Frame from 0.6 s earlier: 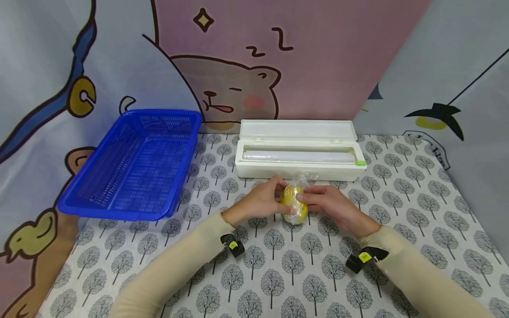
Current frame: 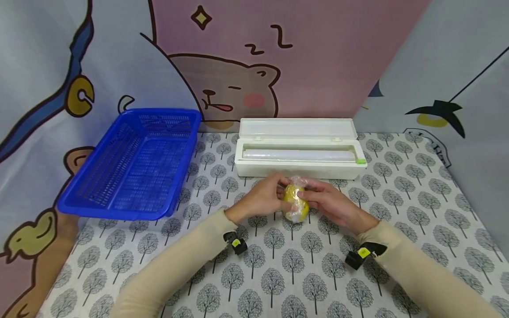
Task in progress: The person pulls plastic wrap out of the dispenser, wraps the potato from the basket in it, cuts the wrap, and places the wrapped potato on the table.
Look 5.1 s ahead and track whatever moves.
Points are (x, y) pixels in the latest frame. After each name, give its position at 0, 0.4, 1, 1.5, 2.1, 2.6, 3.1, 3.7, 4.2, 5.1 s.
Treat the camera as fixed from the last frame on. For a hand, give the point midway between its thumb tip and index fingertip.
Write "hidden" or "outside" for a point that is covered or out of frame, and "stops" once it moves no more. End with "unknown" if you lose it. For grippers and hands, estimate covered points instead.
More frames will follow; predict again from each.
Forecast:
left hand: (298, 197) (299, 192) (301, 192) (300, 194) (296, 195) (298, 194) (303, 191) (302, 196) (292, 191) (289, 191)
right hand: (301, 189) (298, 190) (302, 181) (304, 184) (298, 187) (300, 190) (301, 194) (303, 190) (297, 198) (309, 197)

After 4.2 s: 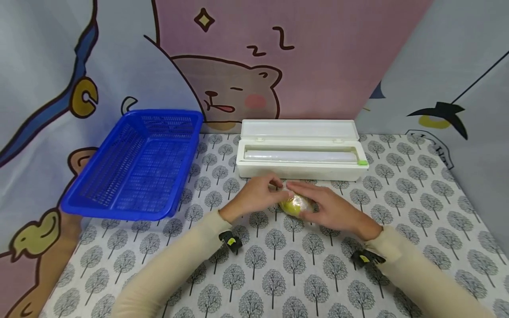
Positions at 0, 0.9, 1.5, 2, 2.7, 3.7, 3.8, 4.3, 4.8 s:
yellow potato in plastic wrap: (295, 202) (294, 201) (295, 200) (296, 199) (303, 201) (360, 205) (369, 205) (395, 197) (399, 195)
left hand: (293, 192) (291, 192) (290, 199) (289, 201) (295, 201) (272, 196) (271, 195) (268, 195) (267, 187)
right hand: (299, 199) (310, 198) (308, 199) (302, 200) (307, 203) (367, 204) (376, 205) (409, 200) (413, 199)

